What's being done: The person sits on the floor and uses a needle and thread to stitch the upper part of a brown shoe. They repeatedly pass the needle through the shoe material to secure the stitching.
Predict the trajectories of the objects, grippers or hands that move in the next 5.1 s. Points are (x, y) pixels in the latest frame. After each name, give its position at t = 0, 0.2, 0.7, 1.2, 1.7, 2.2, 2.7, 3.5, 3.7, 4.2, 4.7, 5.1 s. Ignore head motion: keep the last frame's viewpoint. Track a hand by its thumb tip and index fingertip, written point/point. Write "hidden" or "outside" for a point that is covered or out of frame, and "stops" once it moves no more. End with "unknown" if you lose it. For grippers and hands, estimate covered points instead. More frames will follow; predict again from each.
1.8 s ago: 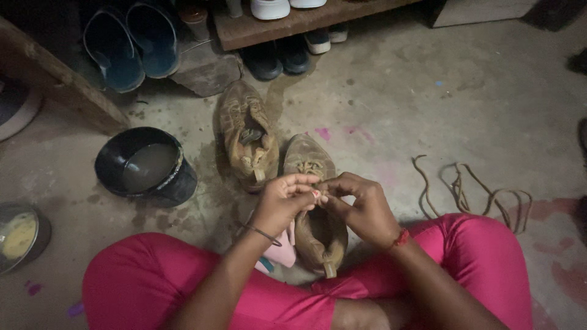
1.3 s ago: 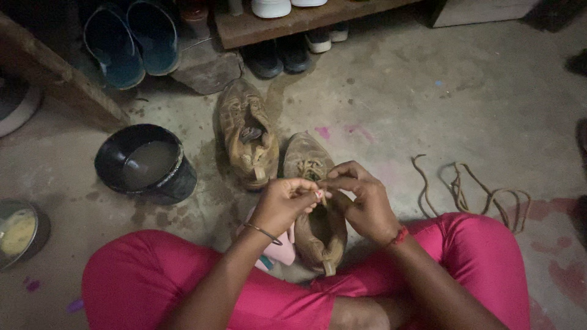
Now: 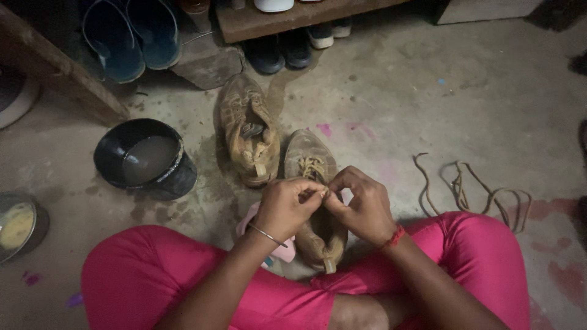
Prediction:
left hand: (321, 194)/(322, 188) (319, 191)/(320, 185) (321, 195)/(323, 189) (318, 188)/(320, 180) (318, 187)/(318, 183) (319, 186)/(318, 189) (324, 190)/(326, 183) (319, 190)/(316, 181) (321, 189)/(312, 178) (313, 198)/(319, 186) (318, 192)/(315, 179) (315, 189)/(319, 186)
right hand: (327, 193)/(331, 188) (326, 194)/(330, 188) (330, 193)/(333, 187) (323, 191)/(330, 182) (321, 197)/(325, 184) (323, 197)/(332, 166) (335, 192)/(337, 185) (331, 191)/(332, 186) (329, 190)/(327, 187) (329, 197)/(326, 190) (327, 192)/(321, 183) (328, 194)/(324, 191)

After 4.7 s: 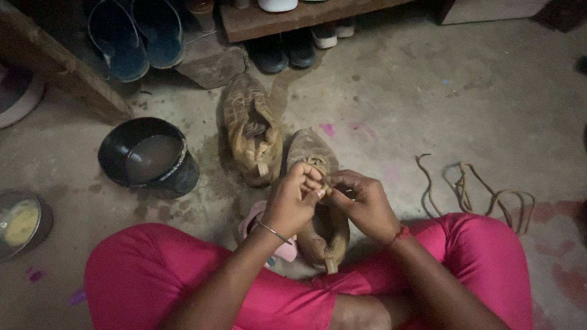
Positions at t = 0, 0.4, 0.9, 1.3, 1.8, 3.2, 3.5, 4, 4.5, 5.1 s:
left hand: (320, 191)/(318, 177) (318, 188)/(322, 185) (323, 202)/(317, 197) (321, 191)/(320, 188) (326, 192)/(323, 182) (323, 190)/(323, 183) (323, 190)/(325, 185) (327, 194)/(329, 187) stops
right hand: (330, 191)/(324, 181) (330, 193)/(327, 190) (331, 195)/(329, 193) (332, 199)/(335, 194) (336, 191)/(336, 185) (334, 190)/(333, 184) (336, 193)/(332, 199) (336, 194)/(339, 191) (343, 180)/(339, 197) (338, 193)/(337, 197)

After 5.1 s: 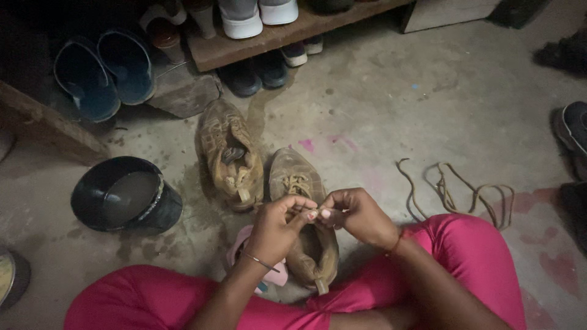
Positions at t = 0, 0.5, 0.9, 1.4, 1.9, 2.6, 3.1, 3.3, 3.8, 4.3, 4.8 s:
tan shoelace threaded in a brown shoe: (317, 212) (312, 211) (313, 207) (312, 205) (314, 207) (313, 207) (311, 205) (311, 203) (313, 201) (312, 206) (312, 208)
left hand: (312, 217)/(313, 206) (309, 215)/(311, 205) (309, 210)/(312, 203) (309, 208)/(311, 203) (309, 210)/(311, 206) (307, 209)/(309, 203) (307, 211)/(309, 202) (305, 210)/(306, 194) (309, 209)/(308, 194) (307, 208)/(306, 203) (307, 211)/(309, 204)
right hand: (320, 213)/(319, 217) (321, 214)/(323, 208) (321, 209)/(321, 202) (319, 212)/(321, 205) (316, 213)/(319, 206) (317, 209)/(320, 204) (316, 211)/(319, 206) (315, 206)/(314, 204) (317, 202)/(312, 198) (315, 209)/(316, 203) (319, 213)/(320, 209)

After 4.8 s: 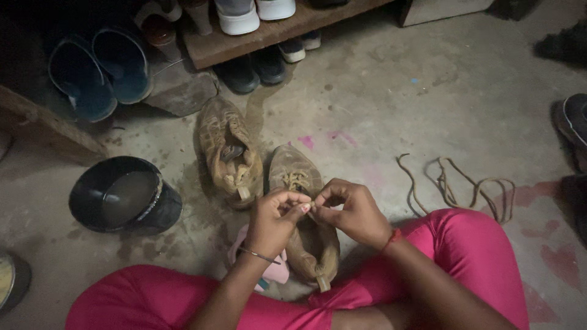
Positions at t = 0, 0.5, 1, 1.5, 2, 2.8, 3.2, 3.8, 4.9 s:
left hand: (306, 208)/(309, 200) (309, 206)/(309, 200) (306, 206)/(310, 199) (306, 209)/(309, 199) (305, 208)/(307, 200) (304, 211)/(309, 200) (308, 209)/(308, 201) (303, 207)/(294, 198) (310, 208)/(307, 195)

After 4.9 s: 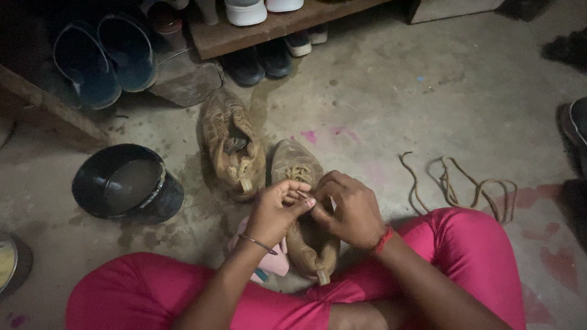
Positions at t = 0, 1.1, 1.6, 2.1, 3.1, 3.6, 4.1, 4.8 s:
right hand: (315, 207)/(320, 196) (315, 198)/(315, 194) (315, 197)/(313, 194) (319, 195)/(317, 194) (323, 193)/(317, 193) (319, 196)/(315, 193) (320, 196)/(323, 191) (316, 199)/(322, 195)

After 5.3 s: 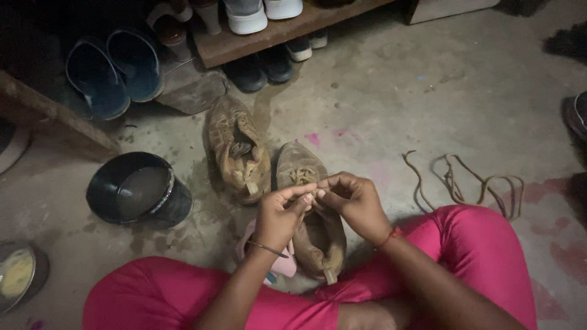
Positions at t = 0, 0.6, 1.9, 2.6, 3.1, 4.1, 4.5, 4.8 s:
tan shoelace threaded in a brown shoe: (315, 195) (311, 197) (319, 207) (317, 203) (316, 201) (316, 200) stops
left hand: (311, 198)/(316, 185) (302, 200)/(302, 194) (315, 219)/(313, 210) (312, 203)/(314, 198) (310, 202)/(312, 193) (311, 203)/(309, 198) (307, 203)/(308, 196) (306, 204)/(307, 190)
right hand: (321, 193)/(318, 187) (316, 200)/(322, 195) (329, 214)/(334, 207) (326, 201)/(322, 195) (319, 204)/(321, 202) (320, 203)/(324, 197) (322, 204)/(324, 193) (336, 197)/(333, 187)

